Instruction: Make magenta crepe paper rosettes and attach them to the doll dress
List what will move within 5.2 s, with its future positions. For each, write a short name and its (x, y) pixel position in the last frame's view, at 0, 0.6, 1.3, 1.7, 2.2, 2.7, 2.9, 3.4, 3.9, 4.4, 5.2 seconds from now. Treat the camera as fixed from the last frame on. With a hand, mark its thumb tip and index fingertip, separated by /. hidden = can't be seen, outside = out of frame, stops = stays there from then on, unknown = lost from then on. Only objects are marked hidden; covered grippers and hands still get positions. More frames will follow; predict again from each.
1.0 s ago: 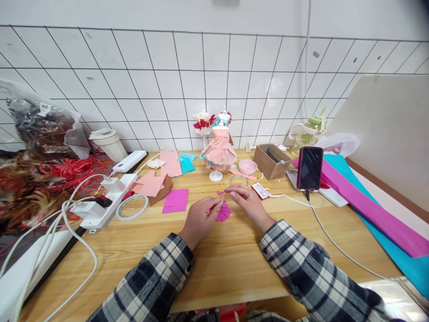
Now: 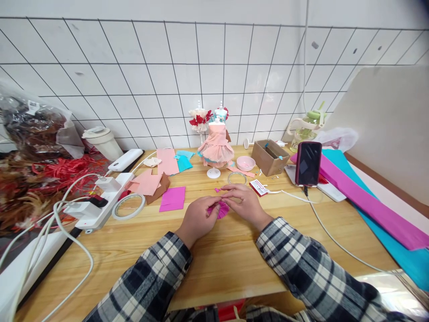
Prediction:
magenta crepe paper rosette: (221, 209) (220, 209) (220, 201) (215, 198) (215, 198) (213, 200) (215, 200) (213, 200) (219, 203) (219, 205) (216, 196)
left hand: (218, 207)/(224, 200) (215, 200)/(215, 195) (219, 199)/(215, 199) (215, 198)/(211, 190) (215, 198)/(211, 186) (214, 199)/(210, 183) (215, 200)/(211, 184) (216, 199)/(212, 184) (219, 203)/(214, 183) (217, 204)/(219, 189) (213, 195)/(217, 193)
right hand: (223, 200)/(220, 198) (233, 185)/(226, 180) (224, 198)/(239, 170) (225, 202)/(220, 192) (224, 205)/(216, 198) (222, 205)/(214, 199) (223, 201)/(215, 200) (223, 204)/(215, 202) (226, 196)/(219, 197) (227, 202)/(221, 202) (225, 200)/(221, 192)

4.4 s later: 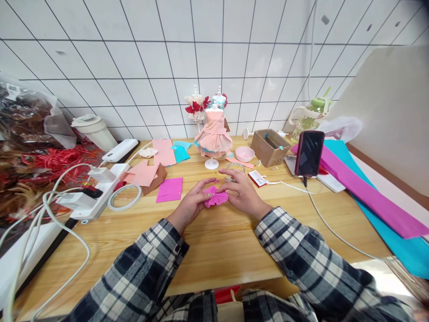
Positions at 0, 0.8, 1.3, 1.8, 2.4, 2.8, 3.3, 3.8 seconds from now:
magenta crepe paper rosette: (216, 196) (213, 187) (192, 176) (189, 179) (191, 180) (193, 180) (203, 185) (211, 192)
left hand: (213, 195)/(216, 180) (210, 186)/(214, 184) (190, 177)/(192, 177) (187, 179)/(189, 178) (190, 180)/(192, 179) (191, 179)/(193, 177) (202, 185)/(204, 186) (208, 191)/(211, 194)
right hand: (224, 193)/(218, 192) (222, 191)/(218, 183) (215, 194)/(214, 197) (206, 203)/(205, 194) (251, 163)/(244, 164) (278, 137)/(270, 132) (206, 197)/(211, 180) (214, 189)/(212, 192)

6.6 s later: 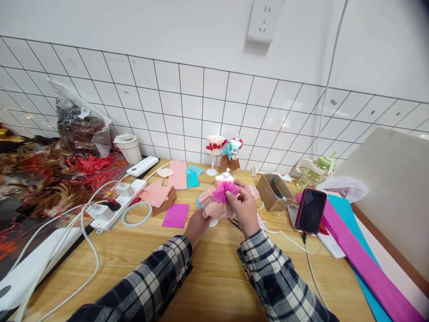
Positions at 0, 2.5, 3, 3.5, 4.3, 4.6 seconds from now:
magenta crepe paper rosette: (225, 191) (229, 195) (229, 196) (226, 182) (224, 171) (227, 170)
peach doll dress on mini mannequin: (220, 200) hidden hidden hidden (222, 180) (224, 179)
right hand: (227, 192)/(226, 189) (212, 216)/(215, 195) (215, 220)/(221, 202) (219, 235)/(219, 227) (228, 230)/(220, 220) (232, 225)/(224, 222)

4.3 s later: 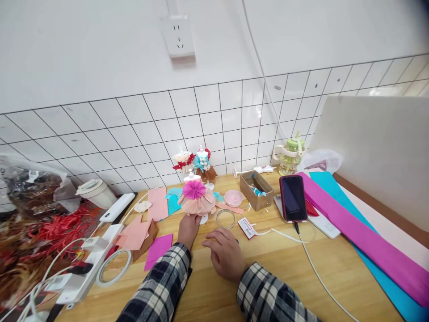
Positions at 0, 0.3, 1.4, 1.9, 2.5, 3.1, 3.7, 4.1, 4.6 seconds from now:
folded magenta crepe paper strip: (158, 250) (158, 250) (167, 260) (182, 248) (196, 257) (200, 260) (198, 265) (197, 267) (190, 269)
left hand: (200, 215)/(200, 216) (198, 220)/(198, 215) (170, 265)/(170, 250) (181, 254)/(185, 245) (192, 262)/(198, 255) (192, 262)/(195, 234) (196, 258)/(196, 258) (199, 267)/(199, 256) (195, 266)/(198, 264)
right hand: (214, 253)/(202, 245) (219, 245)/(210, 245) (220, 246)/(217, 247) (216, 248)/(210, 250) (212, 247)/(209, 241) (212, 251)/(207, 240) (202, 268)/(201, 246) (207, 256)/(203, 253) (207, 255)/(206, 259)

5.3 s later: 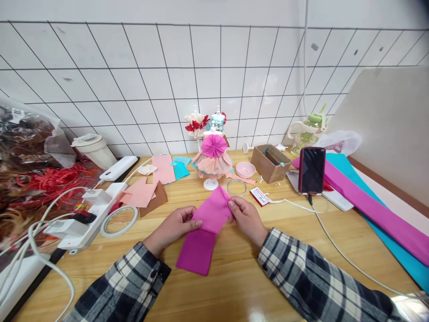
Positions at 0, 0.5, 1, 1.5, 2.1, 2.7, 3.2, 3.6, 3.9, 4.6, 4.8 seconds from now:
black thread snips: (229, 204) (229, 206) (231, 199) (228, 212) (224, 217) (222, 217) (221, 216) (221, 218) (220, 220) stops
left hand: (202, 222)/(202, 221) (199, 214)/(203, 213) (201, 217)/(201, 212) (204, 219)/(203, 212) (210, 220)/(207, 213) (211, 220)/(208, 210) (212, 222)/(208, 207) (211, 220)/(205, 203) stops
right hand: (230, 201)/(225, 206) (236, 211)/(237, 209) (230, 206)/(227, 208) (228, 214)/(220, 214) (227, 209)/(230, 225) (225, 212)/(229, 224) (225, 210)/(228, 223) (224, 213)/(228, 225) (223, 214)/(227, 225) stops

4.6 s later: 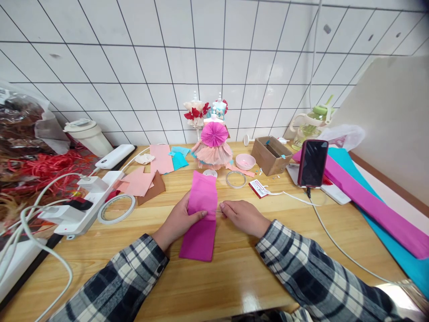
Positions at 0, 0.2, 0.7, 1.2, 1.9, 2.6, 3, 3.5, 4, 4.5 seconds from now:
folded magenta crepe paper strip: (200, 216) (201, 218) (200, 216) (202, 220) (203, 222) stops

